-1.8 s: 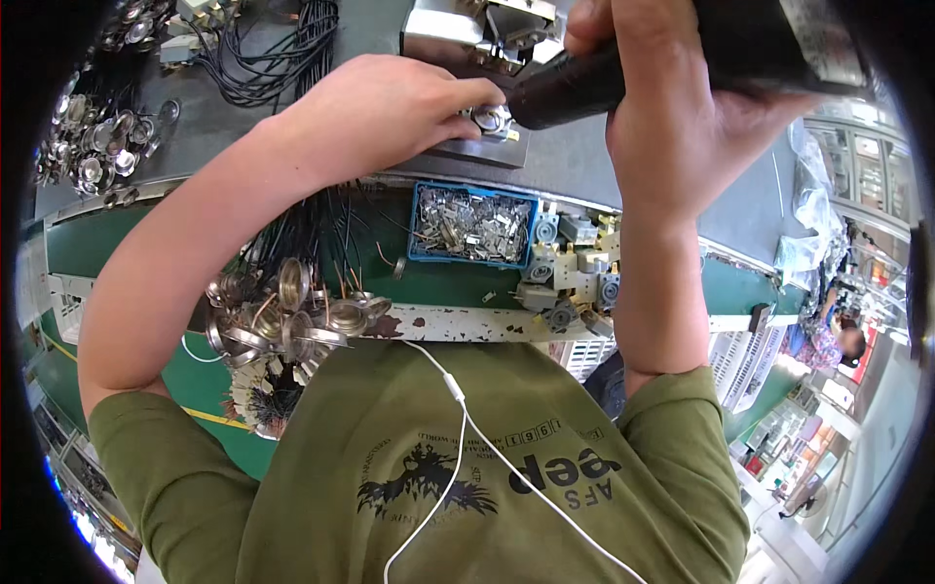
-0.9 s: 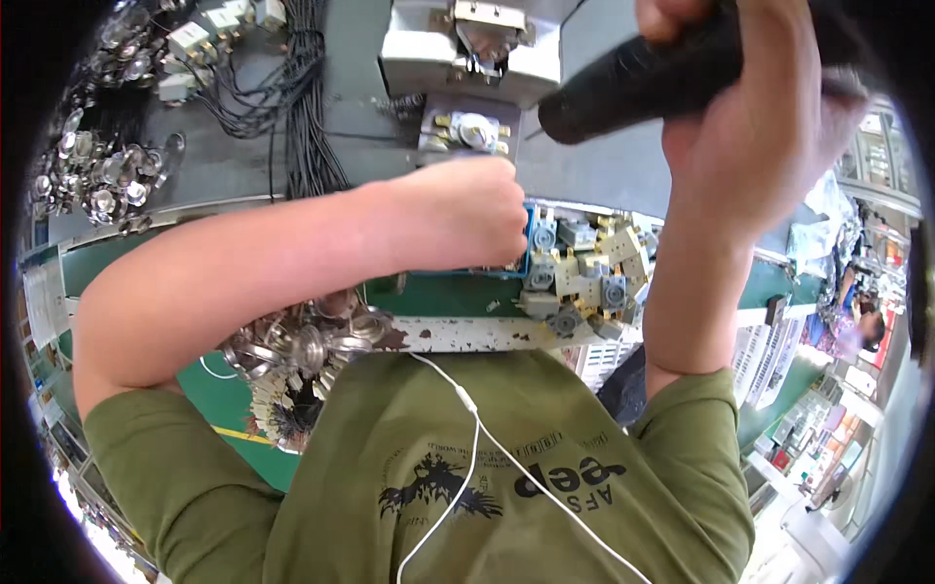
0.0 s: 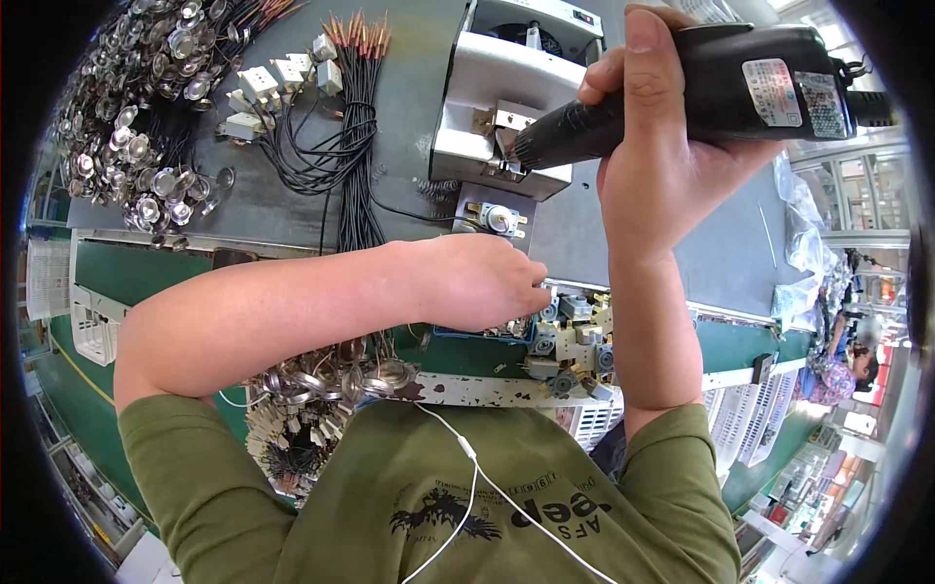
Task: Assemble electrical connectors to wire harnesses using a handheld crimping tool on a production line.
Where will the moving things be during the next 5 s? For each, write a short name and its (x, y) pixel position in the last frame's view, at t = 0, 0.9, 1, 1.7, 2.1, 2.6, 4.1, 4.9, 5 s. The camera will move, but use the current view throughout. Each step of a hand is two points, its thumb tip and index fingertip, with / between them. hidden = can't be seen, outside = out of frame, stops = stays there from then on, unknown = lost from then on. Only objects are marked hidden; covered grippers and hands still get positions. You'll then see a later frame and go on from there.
black electric screwdriver: (698, 88) (693, 127) (690, 130) (603, 124) (535, 90) (576, 105) hidden (616, 125) (616, 125)
left hand: (506, 308)/(510, 299) (456, 206)/(464, 200) (465, 217)/(470, 212) (452, 233)/(456, 225) (460, 235)/(457, 218) (473, 225)/(467, 194) (359, 160)/(349, 147) (360, 152)/(368, 136) (355, 150)/(362, 133)
right hand: (618, 26)/(656, 20) (601, 52)/(682, 32) (599, 58)/(697, 37) (531, 98)/(705, 61) (511, 76)/outside (455, 98)/outside (764, 267)/(793, 240) (673, 277)/(658, 255) (676, 283)/(672, 254)

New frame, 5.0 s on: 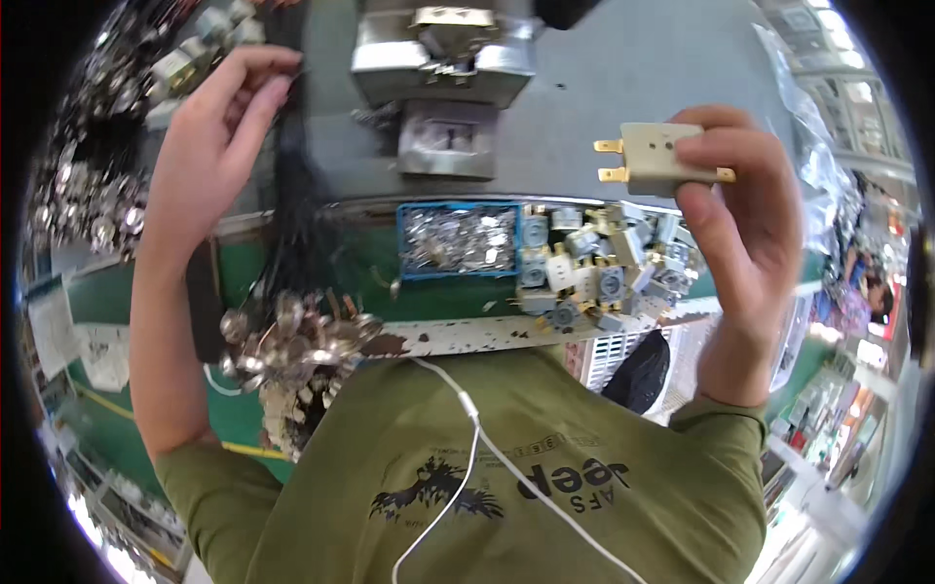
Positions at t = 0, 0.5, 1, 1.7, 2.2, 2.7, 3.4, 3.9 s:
thermostat switch body with brass terminals: (665, 158) (462, 131) stops
metal sensor disc with black lead: hidden hidden hidden (377, 339) (424, 305) (469, 261) (541, 192) (542, 197)
left hand: (279, 95)/(286, 76) (265, 125)/(272, 89) (288, 246)/(312, 236) (279, 249)/(291, 246) (273, 245)/(289, 242) (338, 196)/(341, 179) (436, 133)/(440, 111) (449, 140)/(447, 127)
right hand: (689, 184)/(678, 146) (469, 157)/(434, 94) (354, 235)/(362, 213) (372, 237)/(342, 213) (352, 233)/(364, 212) (431, 244)/(417, 215) (494, 192)/(488, 155) (500, 219)/(504, 166)

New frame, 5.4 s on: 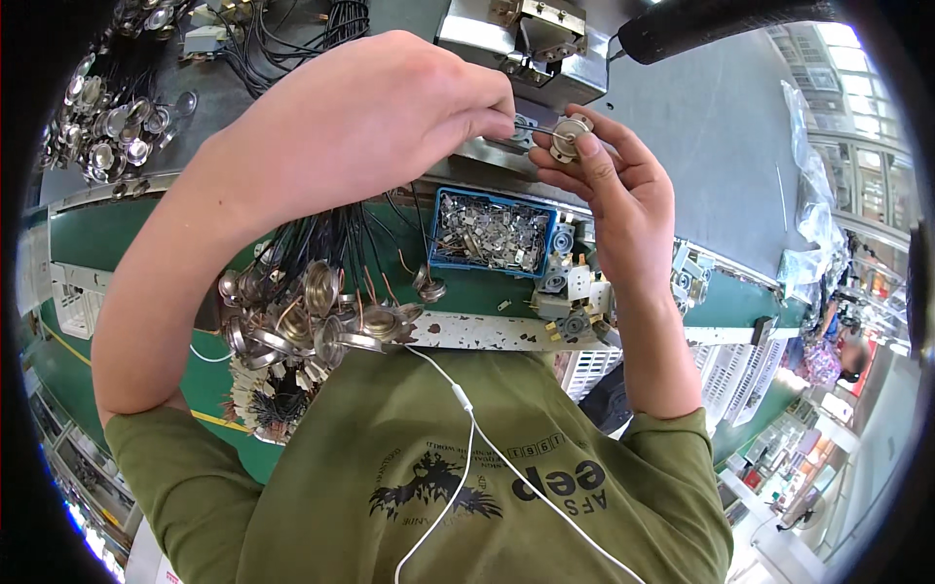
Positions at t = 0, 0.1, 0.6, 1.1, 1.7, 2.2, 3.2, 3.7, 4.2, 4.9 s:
black electric screwdriver: (709, 20) (709, 20) (709, 20) (709, 20) (709, 20) (665, 44) (767, 3) (743, 48) (741, 66) (724, 73)
metal sensor disc with black lead: (571, 137) (571, 134) (522, 163) (508, 180) (523, 125) (510, 129) stops
left hand: (479, 123)/(481, 111) (482, 127)/(483, 115) (432, 157)/(452, 144) (467, 186)/(454, 159) (505, 142)/(517, 110) (477, 141)/(493, 110) (481, 145)/(506, 115) (478, 142)/(497, 112) (482, 147)/(499, 114) (487, 140)/(498, 112)
right hand: (583, 136)/(563, 108) (584, 133)/(564, 105) (533, 152)/(508, 140) (512, 200)/(496, 166) (584, 160)/(609, 92) unknown

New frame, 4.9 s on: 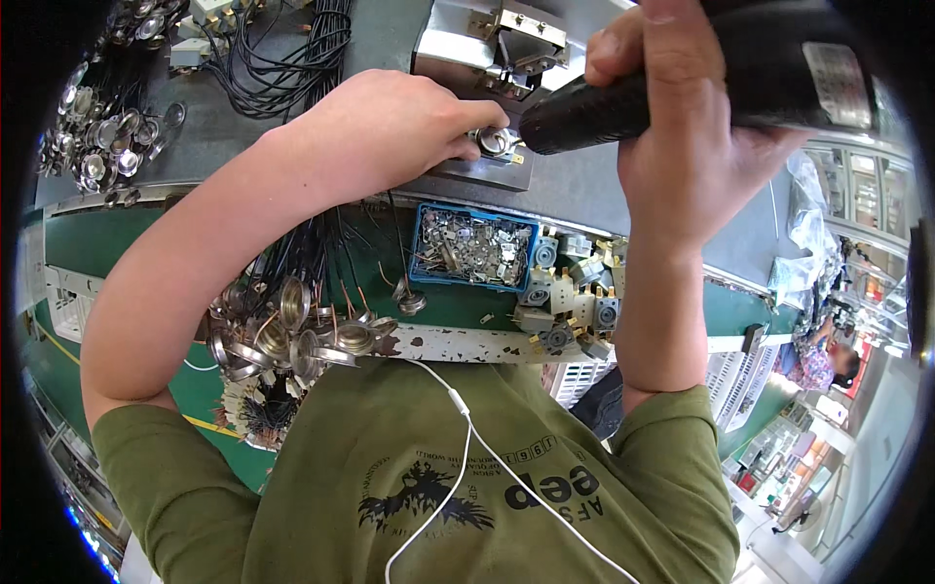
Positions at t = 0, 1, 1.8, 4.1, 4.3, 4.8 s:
black electric screwdriver: (709, 80) (701, 104) (759, 38) (530, 50) (602, 16) (528, 71)
left hand: (469, 152)/(481, 123) (474, 249)/(465, 249) (487, 257)/(507, 253) (449, 152)/(435, 119) (459, 153)/(451, 116) (448, 163)/(430, 131)
right hand: outside (802, 4)/outside unknown

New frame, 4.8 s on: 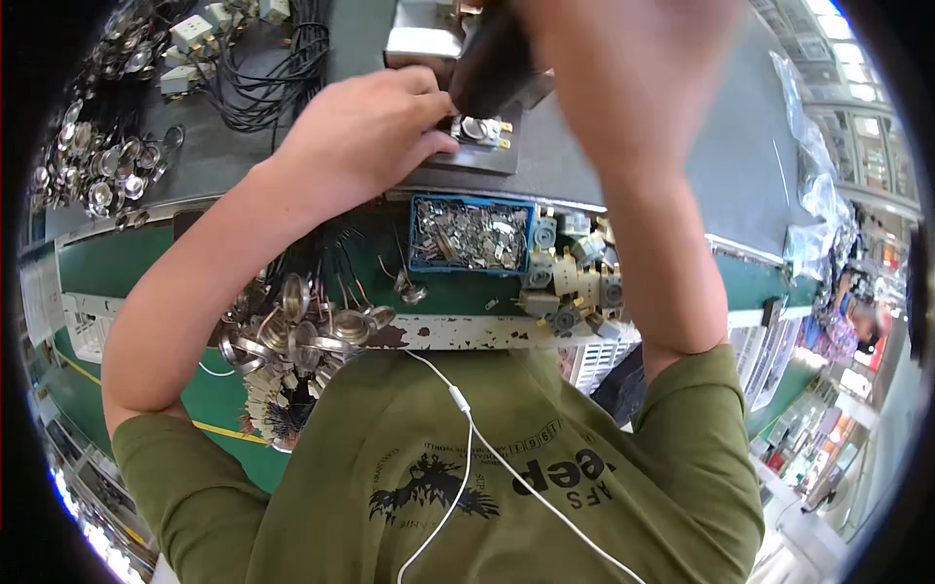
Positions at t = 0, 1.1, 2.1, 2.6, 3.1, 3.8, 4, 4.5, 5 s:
black electric screwdriver: (500, 51) outside stops
thermostat switch body with brass terminals: hidden (605, 220) (482, 132) stops
metal sensor disc with black lead: (411, 291) (411, 291) (411, 291) (411, 291) (428, 288) (541, 279) (549, 257) (569, 199) (559, 202)
left hand: (443, 152)/(423, 123) (301, 69)/(315, 33) (317, 79)/(330, 52) (283, 216)/(305, 198) (281, 215)/(302, 197) (310, 101)/(311, 84) (303, 100)/(310, 81) (439, 110)/(454, 87) (461, 127)/(466, 116)
right hand: outside (614, 236)/(607, 202) (512, 149)/(487, 134) (404, 231)/(374, 165) (398, 222)/(373, 122) (457, 215)/(428, 209) (487, 221)/(451, 153) (514, 201)/(517, 145) (517, 227)/(535, 165)

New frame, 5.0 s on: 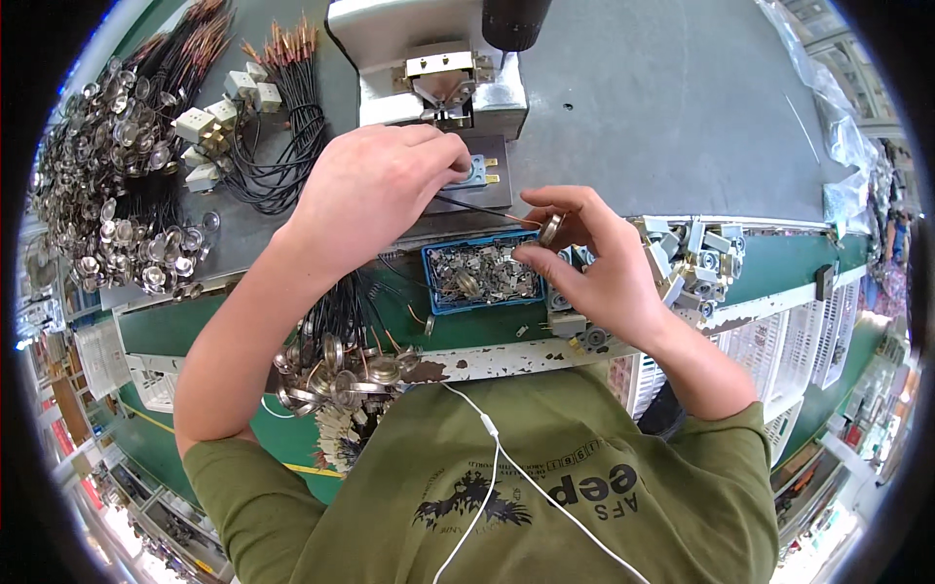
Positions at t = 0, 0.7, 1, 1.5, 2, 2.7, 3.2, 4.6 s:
black electric screwdriver: (514, 22) (514, 22) (514, 22) (514, 22) (514, 22) (514, 22) (514, 22) outside
metal sensor disc with black lead: (551, 229) (551, 216) (499, 203) (508, 176) (471, 204) (477, 236) (464, 172) (476, 172)
left hand: (448, 178)/(449, 167) (444, 215)/(456, 191) (399, 215)/(410, 195) (414, 212)/(417, 192) (407, 226)/(404, 212) (433, 256)/(440, 220) (440, 190)/(461, 154) (452, 195)/(472, 158)
right hand: (521, 259)/(524, 197) (524, 242)/(535, 194) (504, 196)/(472, 166) (518, 178)/(506, 142) (477, 202)/(453, 183) (544, 173)/(520, 130) outside outside

